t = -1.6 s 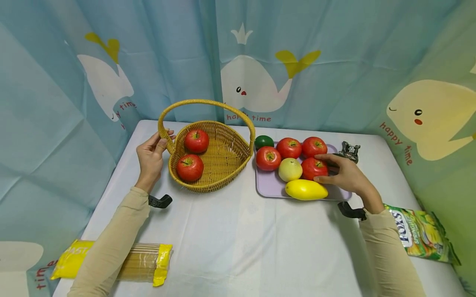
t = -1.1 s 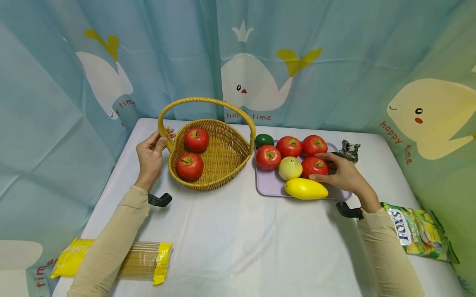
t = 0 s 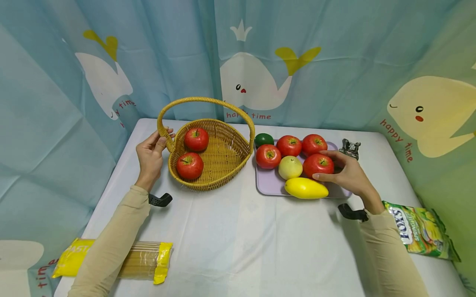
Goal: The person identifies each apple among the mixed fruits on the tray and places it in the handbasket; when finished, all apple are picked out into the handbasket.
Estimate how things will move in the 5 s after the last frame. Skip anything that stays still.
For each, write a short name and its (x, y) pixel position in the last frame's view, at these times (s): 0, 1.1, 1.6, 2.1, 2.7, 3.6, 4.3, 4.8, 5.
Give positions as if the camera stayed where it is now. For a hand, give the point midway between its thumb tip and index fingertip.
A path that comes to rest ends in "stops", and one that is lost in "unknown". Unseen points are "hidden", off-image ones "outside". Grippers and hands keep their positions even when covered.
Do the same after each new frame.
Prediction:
red apple: (318, 167) (309, 160) (291, 161) (280, 161) (265, 164) (240, 165) (225, 156) (218, 147) (215, 143)
right hand: (327, 165) (318, 157) (300, 159) (288, 160) (273, 162) (248, 164) (233, 153) (224, 143) (221, 140)

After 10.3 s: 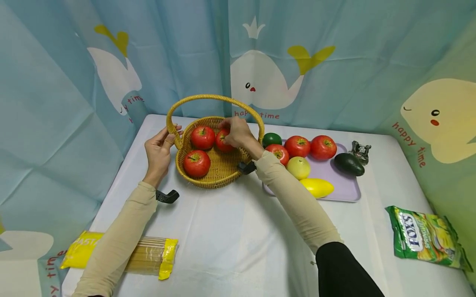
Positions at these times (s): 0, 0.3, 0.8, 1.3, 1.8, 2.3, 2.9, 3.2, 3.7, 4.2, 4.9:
right hand: (231, 134) (232, 135) (231, 136) (230, 138) (240, 156) (269, 156) (285, 148) (287, 147) (287, 148) (282, 154) (280, 160)

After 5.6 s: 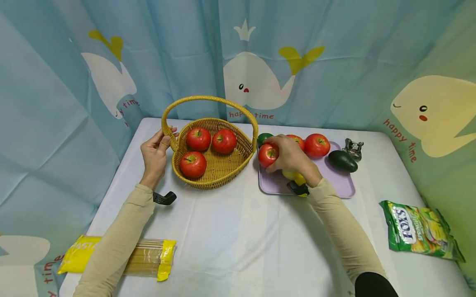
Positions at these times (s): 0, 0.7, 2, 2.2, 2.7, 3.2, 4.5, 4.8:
red apple: (269, 155) (274, 149) (258, 163) (253, 166) (238, 164) (227, 160) (218, 154) (217, 152)
right hand: (274, 156) (277, 150) (265, 162) (261, 164) (245, 162) (235, 158) (225, 153) (225, 150)

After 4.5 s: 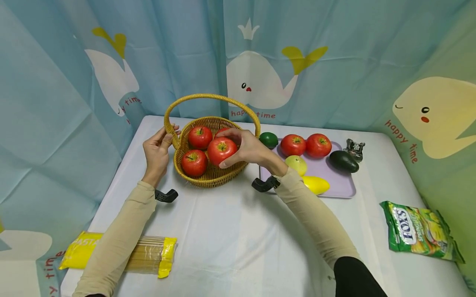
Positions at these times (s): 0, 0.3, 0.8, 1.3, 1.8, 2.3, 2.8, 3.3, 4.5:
red apple: (222, 152) (221, 150) (219, 152) (217, 156) (216, 159) (218, 162) (218, 165) stops
right hand: (227, 151) (227, 149) (226, 152) (224, 156) (223, 160) (223, 162) (221, 165) (221, 163) (232, 156)

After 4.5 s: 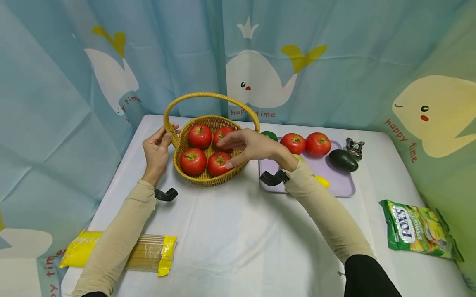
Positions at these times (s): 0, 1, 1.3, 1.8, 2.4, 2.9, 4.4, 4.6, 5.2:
red apple: (318, 144) (318, 144) (318, 144) (318, 144) (318, 144) (318, 144) (318, 141) (320, 138) (321, 135)
right hand: (232, 155) (270, 157) (287, 154) (308, 149) (322, 142) (326, 142) (323, 140) (326, 137) (327, 132)

